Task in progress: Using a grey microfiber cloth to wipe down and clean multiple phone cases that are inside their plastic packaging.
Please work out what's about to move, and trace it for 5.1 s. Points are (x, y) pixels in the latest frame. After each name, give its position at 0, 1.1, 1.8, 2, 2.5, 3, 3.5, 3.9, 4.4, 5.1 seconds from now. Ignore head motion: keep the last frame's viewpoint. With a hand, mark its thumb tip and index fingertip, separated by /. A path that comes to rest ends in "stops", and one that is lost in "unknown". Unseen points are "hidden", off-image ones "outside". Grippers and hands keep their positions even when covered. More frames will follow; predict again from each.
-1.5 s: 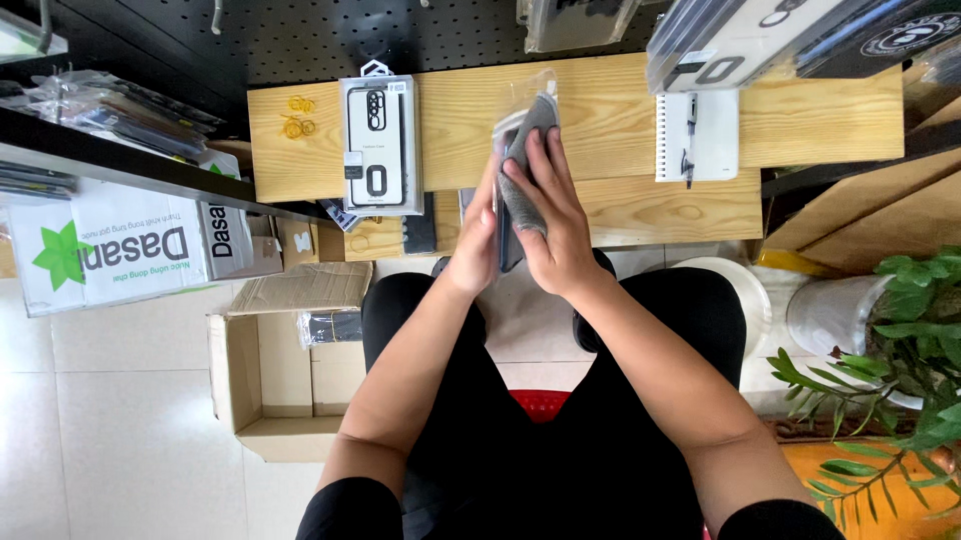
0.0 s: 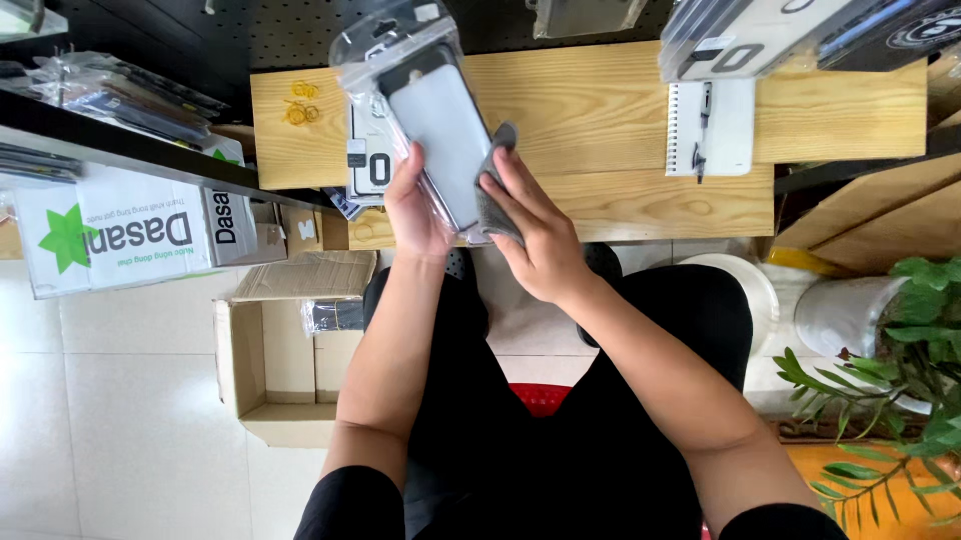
grey microfiber cloth: (499, 183) (476, 211) (557, 175) (562, 174) (559, 173) (586, 166) (589, 168) (587, 167) (583, 168) (564, 173)
blue corgi phone case in plastic bag: (429, 127) (406, 116) (414, 129) (452, 147) (457, 165) (494, 146) (494, 159) (497, 160) (494, 151) (385, 130)
left hand: (415, 141)/(421, 106) (380, 134)/(390, 107) (347, 151)/(416, 91) (404, 158)/(473, 124) (431, 171)/(476, 115) (478, 163)/(476, 133) (467, 169)/(473, 138) (470, 165)/(476, 136) (467, 147)/(462, 111) (354, 126)/(339, 101)
right hand: (487, 226)/(481, 179) (453, 267)/(444, 224) (588, 145)/(563, 151) (595, 141)/(570, 152) (589, 133)/(565, 149) (601, 144)/(582, 159) (603, 134)/(586, 138) (605, 134)/(586, 143) (598, 135)/(581, 148) (586, 138)/(579, 166)

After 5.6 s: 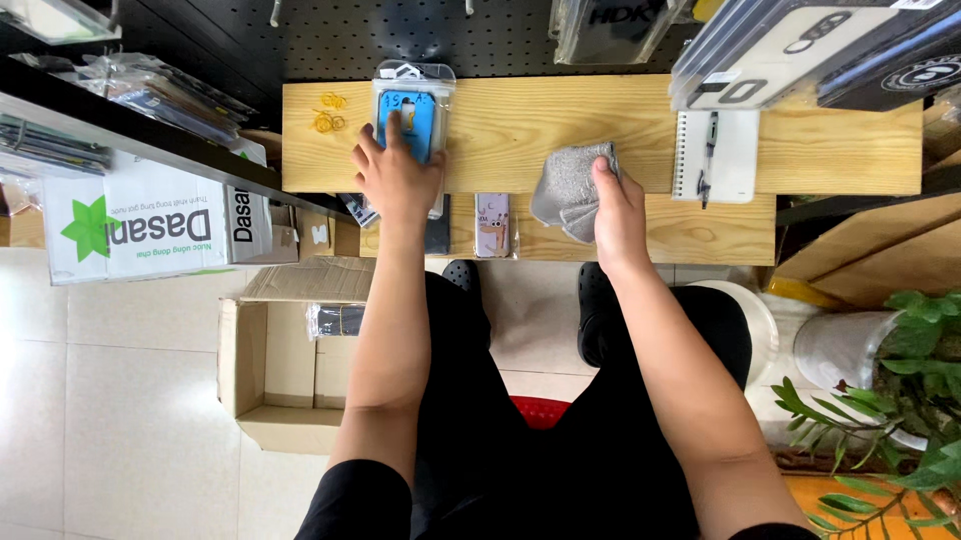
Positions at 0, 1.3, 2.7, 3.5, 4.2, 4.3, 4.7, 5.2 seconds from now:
grey microfiber cloth: (572, 189) (552, 186) (561, 196) (546, 188) (515, 205) (509, 200) (505, 195) (501, 185)
left hand: (439, 159)/(393, 118) (513, 170)/(508, 165) (509, 188)/(511, 179) (486, 172)/(496, 173) (487, 162)/(508, 187) (485, 156)/(505, 179) (473, 156)/(494, 178) (462, 151)/(471, 158)
right hand: (598, 161)/(588, 177) (587, 161)/(584, 162) (589, 161)/(584, 167) (584, 170)/(593, 158) (550, 185)/(546, 194) (541, 195)/(536, 218) (516, 214)/(528, 213) (533, 205)/(549, 196)

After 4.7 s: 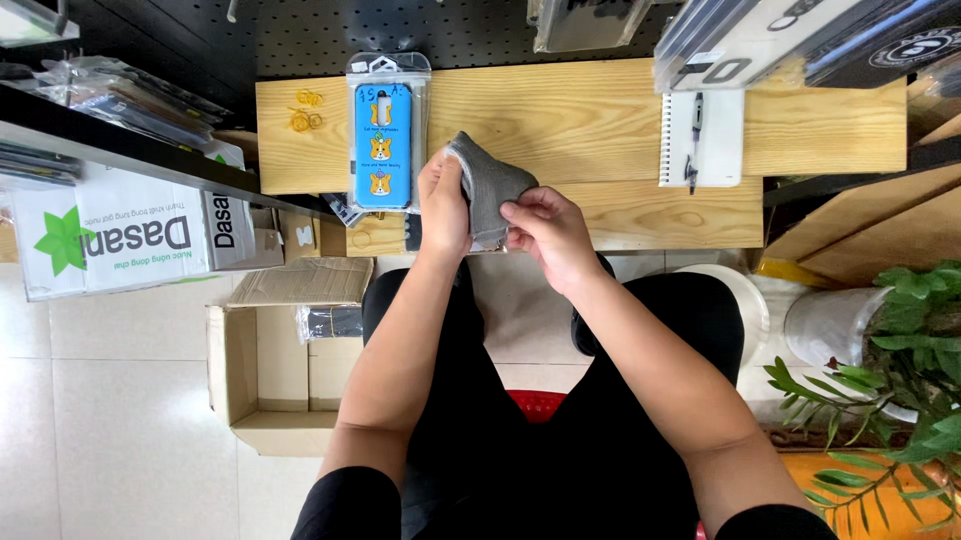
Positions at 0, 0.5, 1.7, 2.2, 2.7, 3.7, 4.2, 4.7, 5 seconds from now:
grey microfiber cloth: (490, 187) (485, 178) (485, 168) (502, 167) (575, 250) (546, 199) (540, 191) (538, 221) (515, 223)
left hand: (455, 149)/(478, 171) (443, 144)/(453, 151) (431, 139)/(436, 135) (397, 159)/(416, 158) (546, 253)/(555, 163) (505, 193)/(489, 181) (493, 179)/(484, 176) (546, 243)/(547, 206) (536, 198)/(532, 197)
right hand: (502, 207)/(515, 205) (519, 197)/(535, 187) (528, 177)/(531, 182) (563, 157)/(571, 148) (552, 224)/(563, 207) (581, 193)/(603, 152) (597, 178)/(605, 167) (547, 219)/(547, 209) (528, 240)/(533, 200)

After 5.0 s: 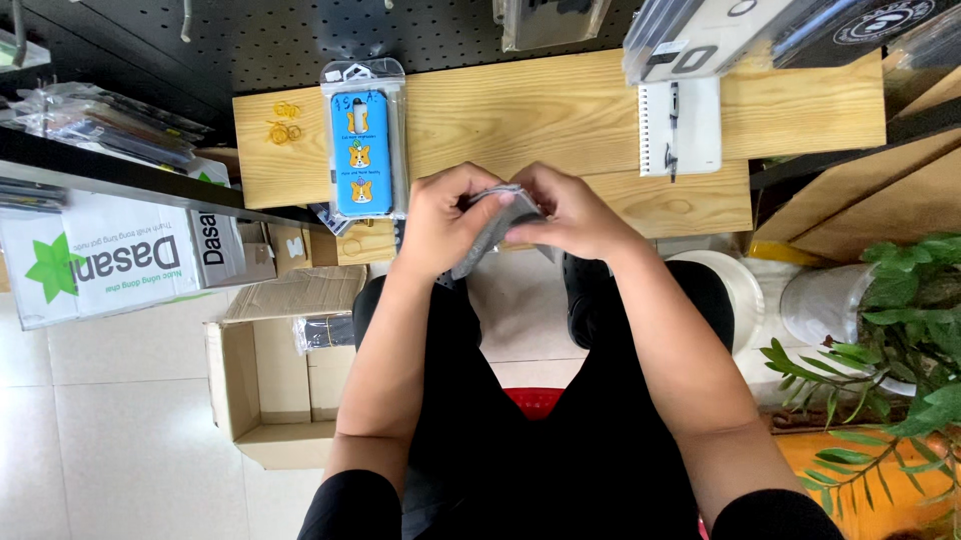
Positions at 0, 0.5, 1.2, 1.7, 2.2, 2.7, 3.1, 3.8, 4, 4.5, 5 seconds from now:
grey microfiber cloth: (493, 222) (433, 176) (474, 159) (514, 161) (518, 188) (524, 200) (515, 196) (513, 220) (519, 213) (517, 205) (508, 199)
left hand: (510, 196)/(505, 194) (314, 140)/(324, 149) (350, 138)/(355, 142) (412, 147)/(410, 153) (525, 186)/(515, 177) (524, 191)/(517, 172) (522, 195)/(511, 169) (496, 214)/(513, 200) (508, 222)/(500, 212) (476, 182)/(487, 184) (455, 179)/(470, 183)
right hand: (508, 238)/(511, 197) (565, 185)/(562, 183) (594, 162)/(602, 142) (613, 127)/(619, 128) (527, 189)/(531, 167) (533, 191)/(542, 153) (527, 200)/(536, 154) (542, 213)/(542, 208) (542, 211)/(546, 201) (547, 204)/(550, 183) (555, 190)/(560, 171)

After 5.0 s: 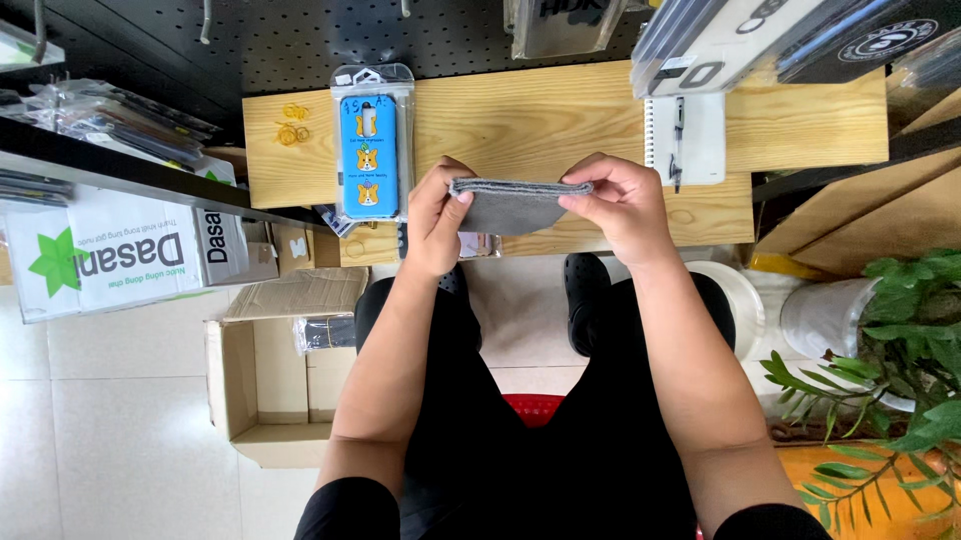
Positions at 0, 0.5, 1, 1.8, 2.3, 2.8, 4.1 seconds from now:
grey microfiber cloth: (515, 206) (517, 204) (524, 201) (527, 214) (532, 194) (598, 156) (630, 134)
lilac cartoon phone case in plastic bag: (478, 245) (478, 245) (478, 245) (478, 245) (478, 245) (478, 245) (564, 312)
left hand: (464, 184)/(479, 188) (457, 163)/(472, 180) (446, 176)/(460, 183) (494, 181)/(500, 177) (489, 178)/(482, 184) (511, 250)/(502, 242) (517, 305)/(517, 284)
right hand: (562, 198)/(567, 179) (570, 158)/(552, 160) (555, 174)/(550, 176) (571, 229)/(569, 205) (577, 163)/(554, 167) (651, 145)/(625, 120) (676, 131)/(666, 102)

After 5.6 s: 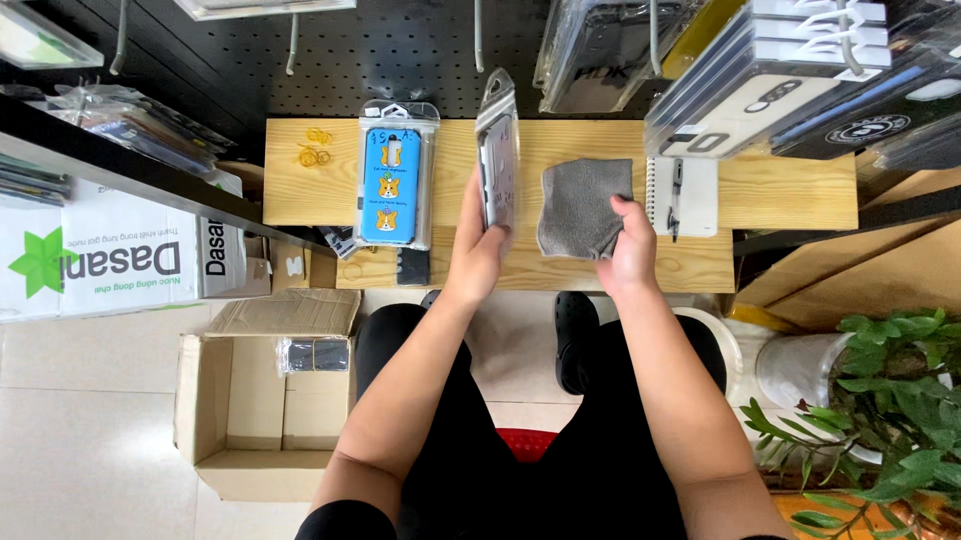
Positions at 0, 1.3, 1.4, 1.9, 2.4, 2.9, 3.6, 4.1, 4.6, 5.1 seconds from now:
grey microfiber cloth: (583, 207) (582, 181) (577, 184) (504, 231) (590, 227) (576, 198) (570, 196) (515, 222) (577, 228) (544, 204)
lilac cartoon phone case in plastic bag: (499, 162) (549, 259) (547, 259) (467, 170) (492, 179) (544, 241) (529, 244) (460, 191) (462, 188) (519, 256)
left hand: (508, 233)/(481, 154) (559, 271)/(566, 186) (551, 285)/(557, 191) (456, 194)/(437, 146) (494, 208)/(467, 148) (545, 251)/(544, 191) (523, 267)/(542, 219) (441, 199)/(464, 132) (455, 206)/(448, 151) (484, 209)/(543, 188)
right hand: (615, 200)/(605, 190) (554, 232)/(565, 175) (548, 239)/(557, 180) (482, 288)/(465, 243) (599, 237)/(595, 216) (568, 237)/(576, 167) (558, 241)/(558, 182) (507, 268)/(496, 222) (595, 227)/(586, 221) (518, 261)/(500, 209)

